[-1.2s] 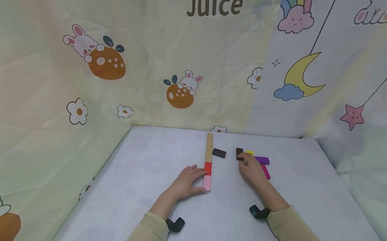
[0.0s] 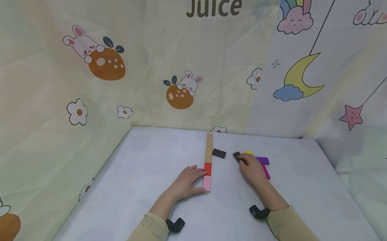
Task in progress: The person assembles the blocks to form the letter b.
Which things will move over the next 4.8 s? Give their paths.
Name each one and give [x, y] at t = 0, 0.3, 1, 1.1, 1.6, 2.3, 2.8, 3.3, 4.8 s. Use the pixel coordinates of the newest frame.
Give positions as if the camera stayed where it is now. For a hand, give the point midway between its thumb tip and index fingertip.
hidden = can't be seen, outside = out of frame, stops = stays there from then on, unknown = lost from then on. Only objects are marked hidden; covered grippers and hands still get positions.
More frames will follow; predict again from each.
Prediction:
yellow block: [250, 153] [250, 153] [250, 153] [250, 153] [250, 153] [250, 153] [250, 153] [250, 153] [247, 163]
right hand: [242, 159] [242, 158] [242, 159] [242, 159] [240, 159] [236, 159] [235, 160] [235, 160] [251, 168]

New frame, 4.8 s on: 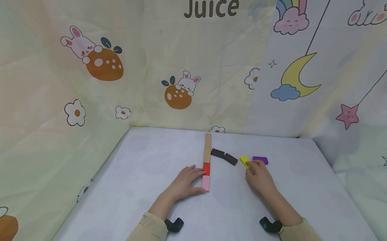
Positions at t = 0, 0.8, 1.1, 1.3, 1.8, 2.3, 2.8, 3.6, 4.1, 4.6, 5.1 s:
yellow block: [246, 162] [245, 164] [245, 163] [245, 163] [243, 167] [238, 171] stops
right hand: [249, 167] [248, 164] [248, 164] [248, 164] [245, 168] [239, 172] stops

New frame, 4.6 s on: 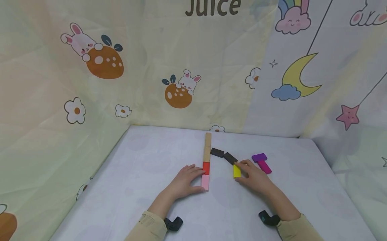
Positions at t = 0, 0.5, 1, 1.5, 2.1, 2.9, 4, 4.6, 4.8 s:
magenta block: [264, 167] [264, 167] [263, 168] [262, 169] [259, 170] [259, 171] [233, 185] stops
right hand: [237, 173] [238, 172] [260, 168] [266, 171] [262, 172] [259, 172] [236, 190] stops

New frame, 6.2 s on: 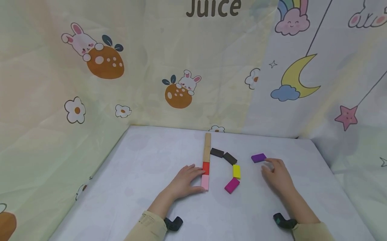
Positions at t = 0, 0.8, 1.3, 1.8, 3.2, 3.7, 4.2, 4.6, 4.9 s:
purple block: [259, 158] [259, 158] [258, 160] [258, 161] [258, 170] [257, 175] [244, 178] [230, 187] [223, 188]
right hand: [267, 164] [264, 160] [262, 161] [265, 162] [264, 171] [261, 177] [249, 181] [234, 189] [227, 191]

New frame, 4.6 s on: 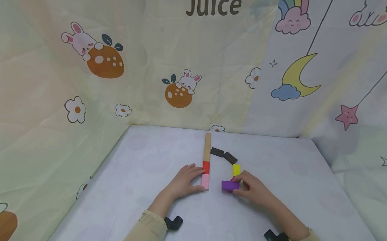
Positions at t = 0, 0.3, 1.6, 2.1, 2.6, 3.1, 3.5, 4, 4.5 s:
purple block: [230, 186] [223, 188] [218, 189] stops
right hand: [235, 189] [227, 191] [221, 191] [221, 190] [222, 188] [242, 176] [246, 174] stops

